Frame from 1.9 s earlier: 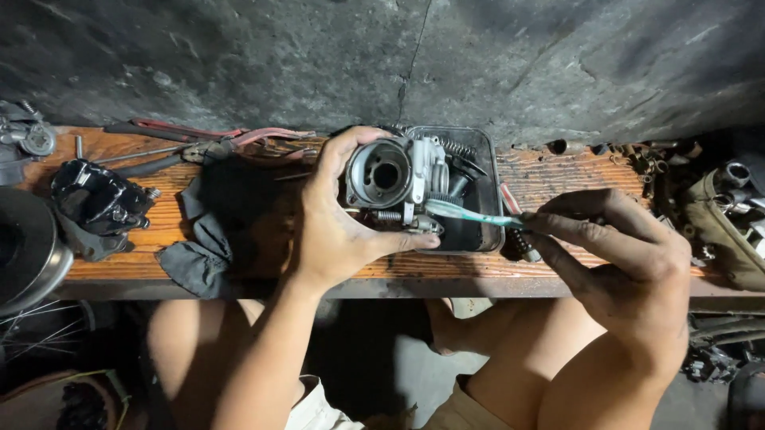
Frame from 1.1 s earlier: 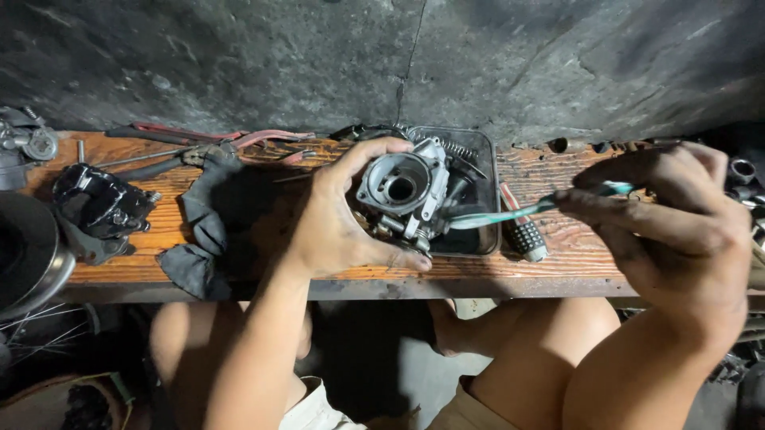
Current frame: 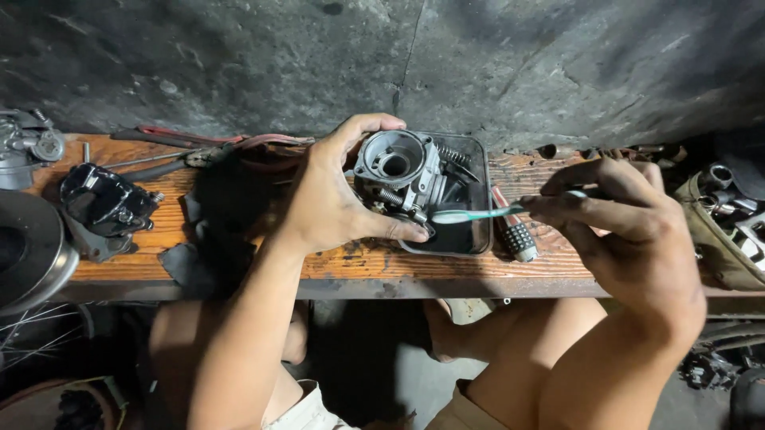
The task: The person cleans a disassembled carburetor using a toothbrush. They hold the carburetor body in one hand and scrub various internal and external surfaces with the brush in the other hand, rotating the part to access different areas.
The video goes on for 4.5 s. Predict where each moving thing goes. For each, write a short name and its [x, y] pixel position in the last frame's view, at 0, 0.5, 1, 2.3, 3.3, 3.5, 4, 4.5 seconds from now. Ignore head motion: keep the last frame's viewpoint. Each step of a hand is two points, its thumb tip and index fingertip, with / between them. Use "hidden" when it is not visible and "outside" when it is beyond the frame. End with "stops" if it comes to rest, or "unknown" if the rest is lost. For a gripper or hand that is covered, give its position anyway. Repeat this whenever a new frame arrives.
silver metal carburetor body: [399, 174] [396, 175] [403, 179] [408, 187] [397, 171] [394, 169] [404, 179] [412, 188]
teal and white toothbrush: [508, 210] [524, 211] [492, 226] [516, 182] [501, 202] [513, 196] [522, 185] [516, 187]
left hand: [420, 241]/[402, 132] [421, 237]/[391, 126] [432, 240]/[394, 135] [441, 234]/[397, 149] [417, 211]/[381, 130] [394, 193]/[374, 130] [364, 162]/[377, 170] [359, 162]/[382, 146]
right hand: [545, 229]/[534, 213] [555, 228]/[542, 203] [521, 245]/[506, 234] [534, 207]/[531, 183] [513, 223]/[515, 201] [525, 216]/[531, 194] [532, 204]/[541, 187] [523, 205]/[534, 183]

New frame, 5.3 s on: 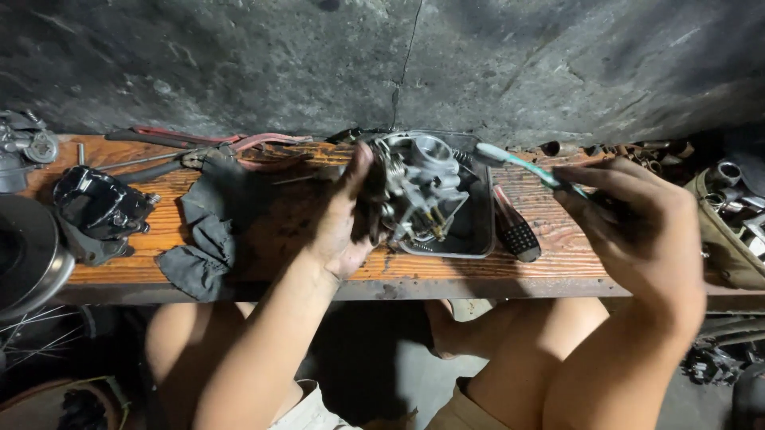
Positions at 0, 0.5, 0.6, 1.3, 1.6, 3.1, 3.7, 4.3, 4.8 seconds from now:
silver metal carburetor body: [415, 188] [411, 184] [407, 184] [404, 185] [402, 187] [397, 176] [411, 175] [440, 157] [447, 153]
teal and white toothbrush: [544, 176] [501, 230] [509, 228] [509, 212] [515, 220] [507, 231] [528, 213] [533, 207] [531, 199]
left hand: [358, 159]/[396, 151] [435, 253]/[392, 135] [432, 248]/[387, 136] [426, 249]/[384, 140] [424, 253]/[384, 143] [418, 243]/[378, 129] [426, 244]/[406, 125] [431, 227]/[456, 108] [435, 223]/[462, 106]
right hand: [567, 205]/[562, 175] [518, 244]/[512, 224] [541, 242]/[529, 225] [535, 236]/[528, 210] [532, 247]/[533, 217] [525, 253]/[518, 225] [550, 235]/[559, 211] [565, 237]/[556, 213] [558, 220]/[552, 208]

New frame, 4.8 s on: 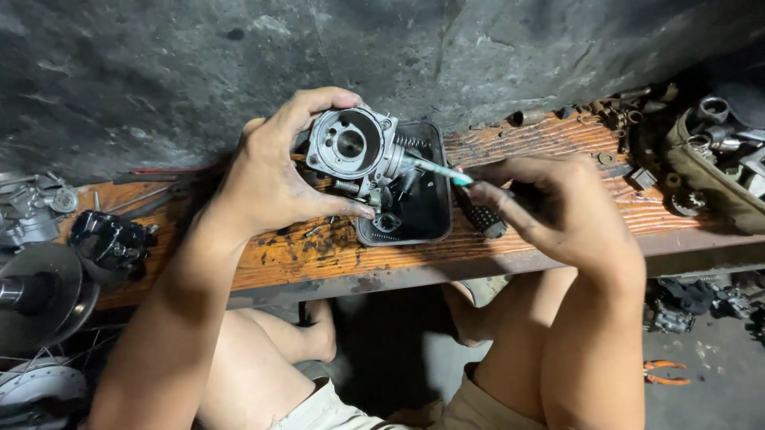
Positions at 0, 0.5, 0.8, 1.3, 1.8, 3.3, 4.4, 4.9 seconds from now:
silver metal carburetor body: [355, 150] [339, 145] [341, 156] [344, 166] [343, 166] [354, 183] [357, 192] [361, 188]
teal and white toothbrush: [461, 179] [468, 178] [454, 167] [448, 179] [455, 176] [491, 173] [451, 180] [451, 179]
left hand: [366, 217]/[352, 105] [352, 210]/[339, 96] [348, 198]/[341, 110] [341, 186]/[340, 118] [332, 167]/[330, 110] [333, 200]/[327, 146] [353, 222]/[356, 156] [356, 221]/[362, 149]
right hand: [490, 195]/[483, 184] [500, 201]/[488, 177] [469, 186]/[471, 166] [461, 196]/[459, 175] [473, 196]/[469, 169] [507, 196]/[510, 174] [475, 184]/[459, 168] [474, 184]/[462, 166]

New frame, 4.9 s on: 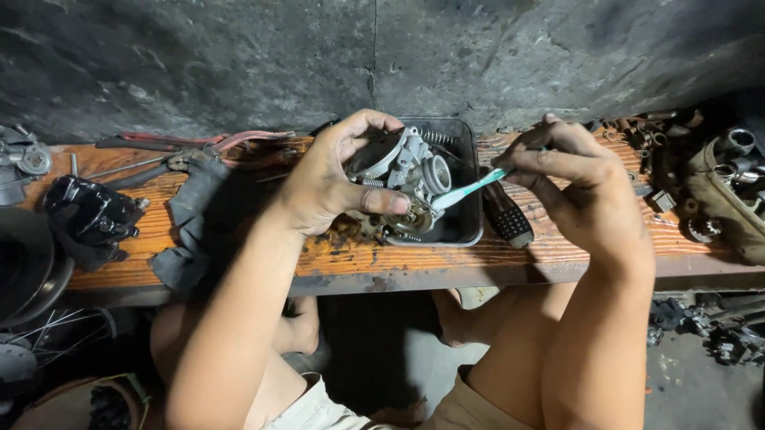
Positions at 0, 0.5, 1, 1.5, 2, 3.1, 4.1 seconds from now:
teal and white toothbrush: [490, 178] [488, 178] [488, 180] [493, 170] [486, 206] [492, 186] [488, 192]
left hand: [393, 213]/[403, 136] [397, 216]/[407, 132] [398, 224]/[407, 128] [392, 217]/[396, 126] [370, 168]/[367, 132] [369, 174]/[372, 147] [368, 174]/[362, 145]
right hand: [513, 185]/[506, 166] [510, 184]/[501, 164] [515, 184]/[502, 167] [528, 176]/[512, 153] [510, 218]/[498, 210] [510, 201]/[511, 175] [503, 209]/[503, 181]

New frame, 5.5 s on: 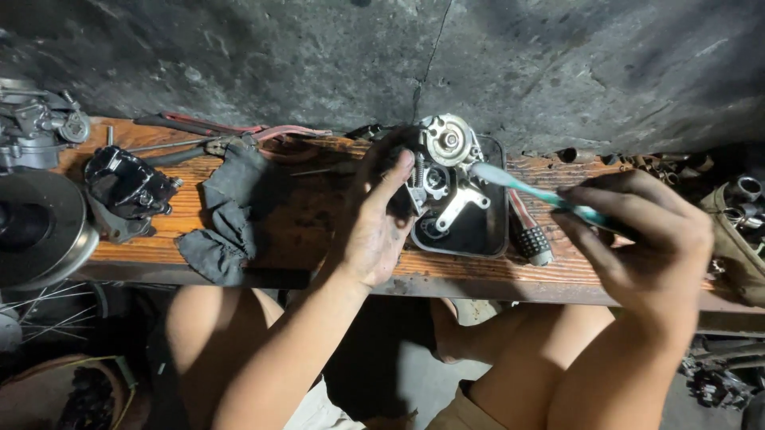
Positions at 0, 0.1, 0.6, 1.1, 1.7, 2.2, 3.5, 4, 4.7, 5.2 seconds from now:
teal and white toothbrush: [550, 197] [529, 203] [535, 199] [544, 193] [549, 202] [540, 197] [531, 214] [532, 186] [552, 196] [557, 207]
left hand: [396, 175]/[422, 158] [396, 176]/[419, 153] [396, 168]/[421, 149] [403, 175]/[422, 156] [412, 159]/[412, 116] [418, 157]/[418, 117] [384, 175]/[401, 161] [388, 171]/[394, 145] [398, 164]/[397, 131] [403, 166]/[406, 133]
right hand: [555, 218]/[569, 191] [535, 224]/[549, 198] [539, 219]/[553, 196] [551, 212]/[561, 194] [553, 220]/[565, 199] [545, 215]/[557, 194] [561, 238]/[552, 214] [549, 219]/[552, 196] [569, 222]/[579, 195] [566, 235]/[581, 202]

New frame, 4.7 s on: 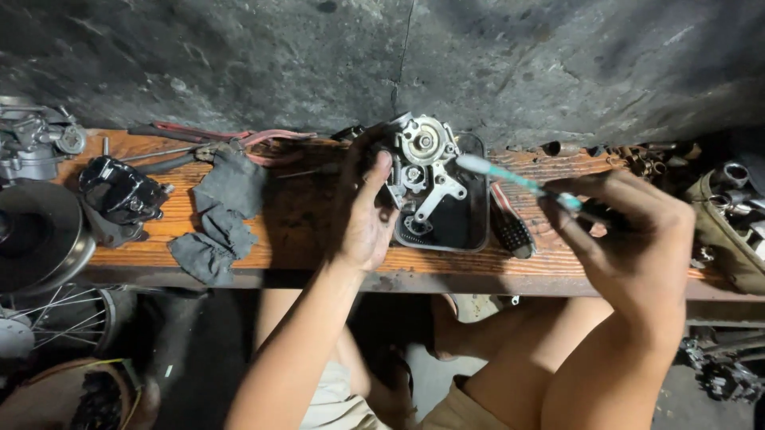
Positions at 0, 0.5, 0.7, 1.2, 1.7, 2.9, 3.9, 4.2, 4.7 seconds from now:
silver metal carburetor body: [423, 161] [427, 163] [420, 162] [419, 164] [420, 179] [430, 182] [422, 182] [424, 175] [434, 170]
teal and white toothbrush: [533, 188] [538, 198] [545, 211] [500, 231] [510, 250] [450, 265] [449, 262] [449, 255] [458, 245]
left hand: [384, 163]/[384, 131] [388, 165]/[391, 133] [376, 161]/[380, 132] [377, 163]/[384, 134] [400, 190]/[391, 137] [395, 194]/[386, 155] [391, 194]/[386, 153] [390, 187]/[385, 145] [403, 166]/[402, 153]
right hand: [551, 213]/[559, 186] [548, 225]/[561, 193] [560, 238]/[564, 209] [511, 243]/[514, 224] [520, 281]/[533, 256] [456, 306]/[471, 299] [451, 303]/[468, 299] [453, 289]/[467, 281] [460, 271]/[472, 263]

